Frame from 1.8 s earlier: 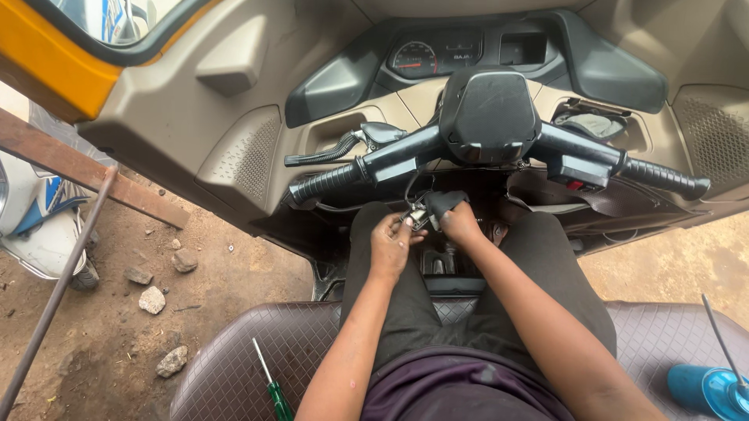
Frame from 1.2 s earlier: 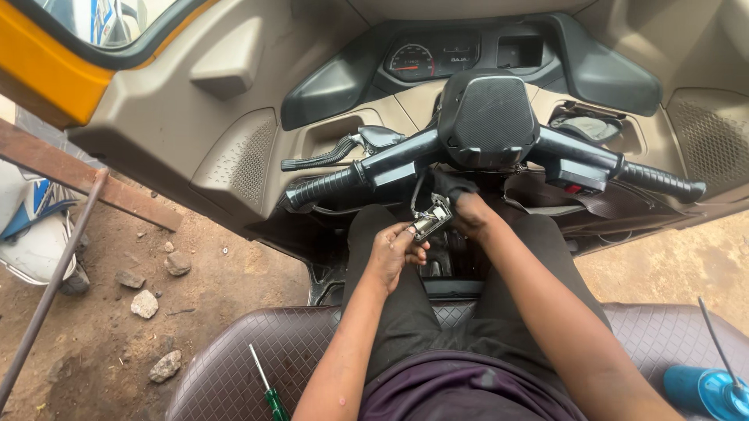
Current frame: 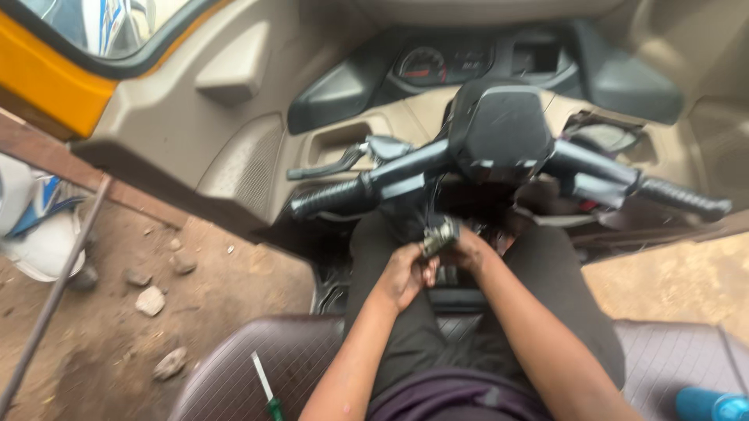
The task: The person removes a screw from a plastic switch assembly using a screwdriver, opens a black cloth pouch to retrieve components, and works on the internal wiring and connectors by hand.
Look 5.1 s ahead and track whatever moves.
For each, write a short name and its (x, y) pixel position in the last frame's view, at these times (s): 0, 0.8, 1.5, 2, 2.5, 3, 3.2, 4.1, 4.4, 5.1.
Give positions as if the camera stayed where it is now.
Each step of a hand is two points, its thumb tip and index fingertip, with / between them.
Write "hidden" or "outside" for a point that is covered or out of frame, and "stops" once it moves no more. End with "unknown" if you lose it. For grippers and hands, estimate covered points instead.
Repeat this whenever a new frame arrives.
black plastic switch assembly: (439, 239) (443, 243) (430, 249) (431, 258) (438, 270) (432, 260) (431, 264) (430, 262) stops
black cloth: (412, 219) (426, 223) (431, 220) (440, 210) (453, 239) (440, 210) (452, 213) (494, 232) (442, 243) (439, 237)
left hand: (422, 243)/(434, 250) (430, 244)/(439, 253) (407, 227)/(419, 239) (430, 248)/(427, 251) (454, 270)/(427, 263) (448, 260)/(420, 256) (456, 263)/(426, 260) (441, 276)/(419, 255) (435, 273)/(424, 251) (423, 269)/(425, 251)
right hand: (430, 231)/(431, 232) (440, 236)/(435, 236) (428, 230)/(420, 226) (432, 208)/(427, 210) (435, 247)/(426, 244) (430, 208)/(426, 212) (443, 196)/(439, 192) (483, 233)/(472, 235) (431, 257)/(437, 233) (428, 252)/(433, 230)

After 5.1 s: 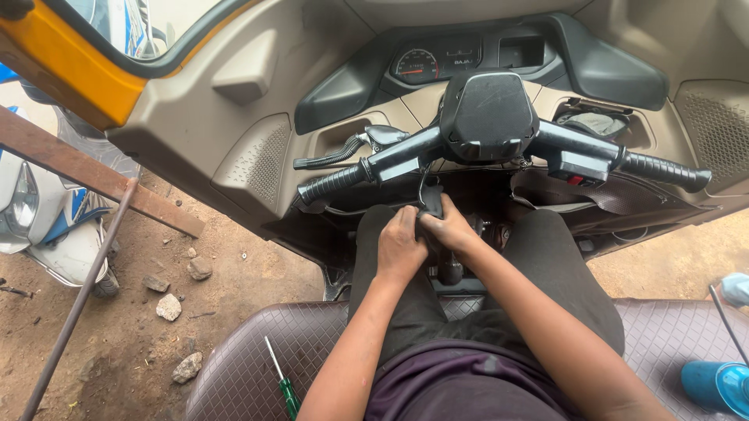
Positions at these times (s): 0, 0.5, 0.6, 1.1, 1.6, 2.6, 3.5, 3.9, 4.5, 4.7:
black cloth: (432, 205) (434, 208) (441, 217) (428, 200) (434, 203) (468, 213) (446, 195) (449, 203) (434, 195) (428, 190)
left hand: (416, 229)/(416, 210) (424, 232)/(420, 211) (424, 231)/(419, 208) (418, 229)/(413, 200) (429, 227)/(423, 204) (424, 221)/(416, 203) (430, 222)/(421, 204) (433, 220)/(420, 197) (424, 223)/(418, 200) (426, 223)/(419, 199)
right hand: (421, 217)/(426, 200) (433, 223)/(423, 198) (441, 220)/(427, 199) (415, 217)/(428, 191) (435, 219)/(443, 182) (479, 207)/(465, 208) (445, 218)/(438, 208) (448, 227)/(443, 199) (446, 216)/(431, 198) (433, 204)/(424, 187)

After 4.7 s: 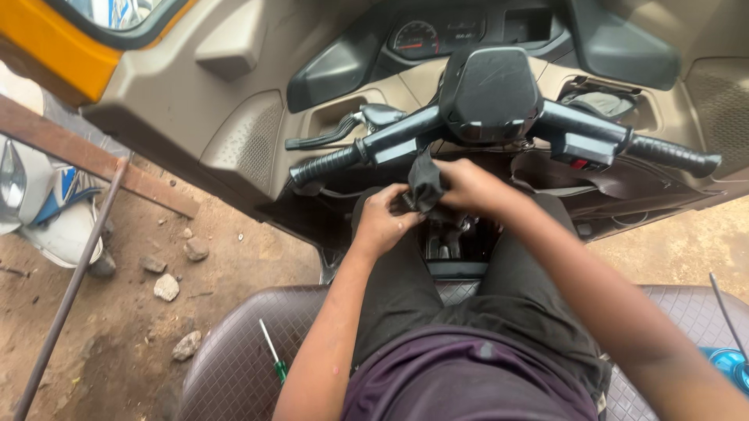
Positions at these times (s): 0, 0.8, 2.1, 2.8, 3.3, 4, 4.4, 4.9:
black plastic switch assembly: (411, 201) (396, 193) (401, 201) (401, 202) hidden hidden hidden hidden
black cloth: (425, 184) (411, 181) (427, 202) (464, 217) (457, 208) (447, 221) (463, 221) (481, 174)
left hand: (422, 218)/(415, 192) (410, 209)/(407, 184) (403, 213)/(402, 188) (385, 205)/(385, 185) (435, 192)/(432, 193) (436, 190)/(437, 209) (468, 175)/(461, 173) (468, 125)/(475, 127)
right hand: (430, 199)/(420, 180) (419, 199)/(413, 181) (433, 209)/(427, 200) (524, 168)/(462, 166) (477, 184)/(450, 182) (466, 197)/(457, 198) (481, 181)/(470, 177) (501, 182)/(456, 190)

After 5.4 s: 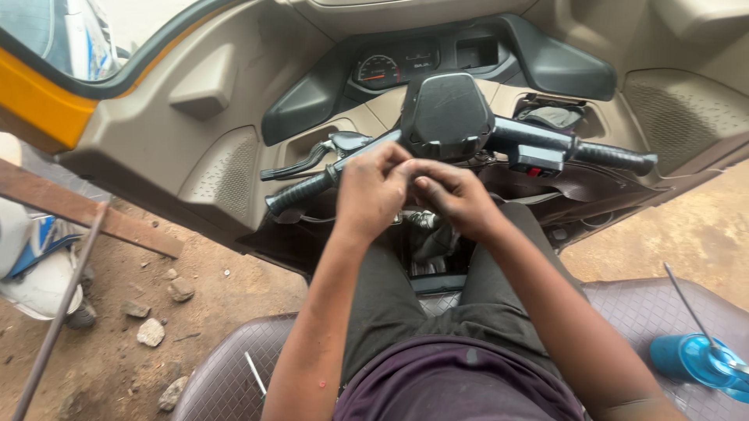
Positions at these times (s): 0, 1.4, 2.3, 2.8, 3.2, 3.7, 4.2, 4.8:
black plastic switch assembly: (421, 219) (382, 214) stops
black cloth: (431, 236) (407, 238) (411, 239) (407, 236) (416, 241) (402, 233) (411, 243) (402, 245)
left hand: (414, 165)/(412, 169) (390, 224)/(382, 202) (393, 223)/(386, 207) (392, 223)/(382, 205) stops
right hand: (421, 182)/(409, 166) (406, 221)/(389, 214) (411, 217)/(389, 210) (405, 215)/(391, 210) (398, 213)/(389, 209) (403, 215)/(395, 209) (406, 221)/(399, 212) (400, 221)/(391, 209)

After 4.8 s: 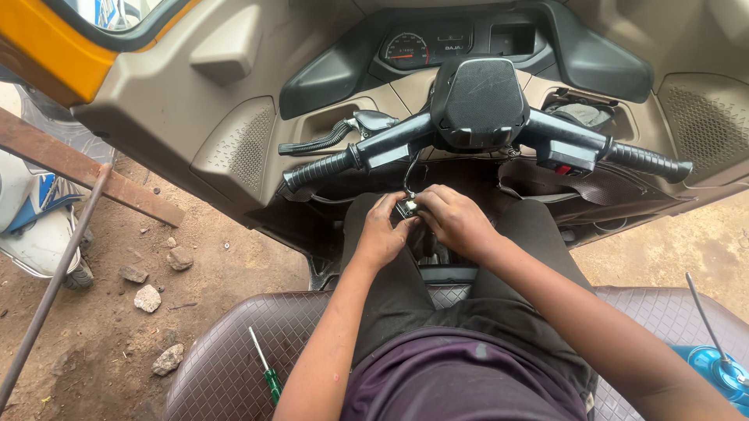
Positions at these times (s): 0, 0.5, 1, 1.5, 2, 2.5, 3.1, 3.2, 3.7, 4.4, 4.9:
black cloth: (426, 242) (426, 238) (441, 216) (426, 236) (421, 236) (428, 244) (417, 239) (420, 241) (430, 240) (428, 240) (453, 229)
right hand: (425, 217)/(417, 204) (424, 214)/(416, 205) (460, 194)/(459, 187) (422, 207)/(422, 199) (419, 218)/(414, 205) (420, 208)/(425, 192) (421, 217)/(417, 204) (418, 214)/(418, 205) (431, 206)/(433, 202) (429, 209)/(431, 212) (486, 191)/(478, 195)

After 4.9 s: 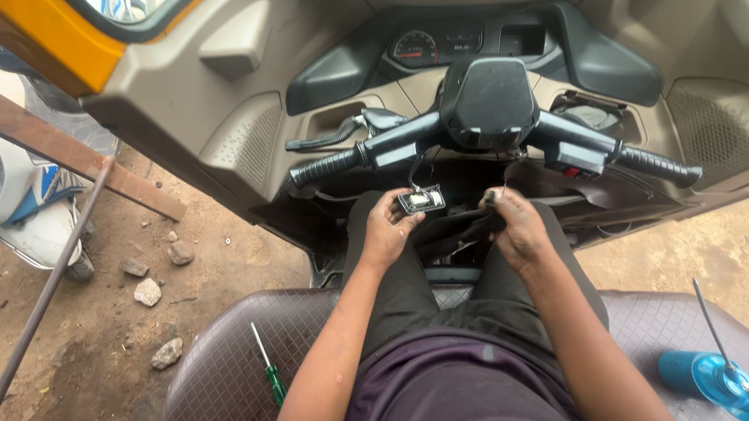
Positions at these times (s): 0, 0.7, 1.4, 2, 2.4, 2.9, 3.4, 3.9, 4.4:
black cloth: (461, 229) (454, 211) (441, 238) (447, 220) (444, 235) (429, 246) (450, 219) (446, 235) (440, 231)
left hand: (422, 214)/(412, 190) (421, 216)/(413, 191) (415, 213)/(405, 189) (423, 216)/(412, 191) (424, 218)/(415, 194) (419, 211)/(410, 190) (411, 220)/(410, 189) (416, 220)/(414, 191) (398, 208)/(413, 195)
right hand: (495, 192)/(487, 196) (458, 177)/(454, 167) (459, 219)/(454, 212) (459, 203)/(460, 198) (426, 186)/(427, 178) (431, 224)/(428, 214) (428, 181)/(426, 174) (445, 208)/(441, 208) (426, 165)/(428, 163)

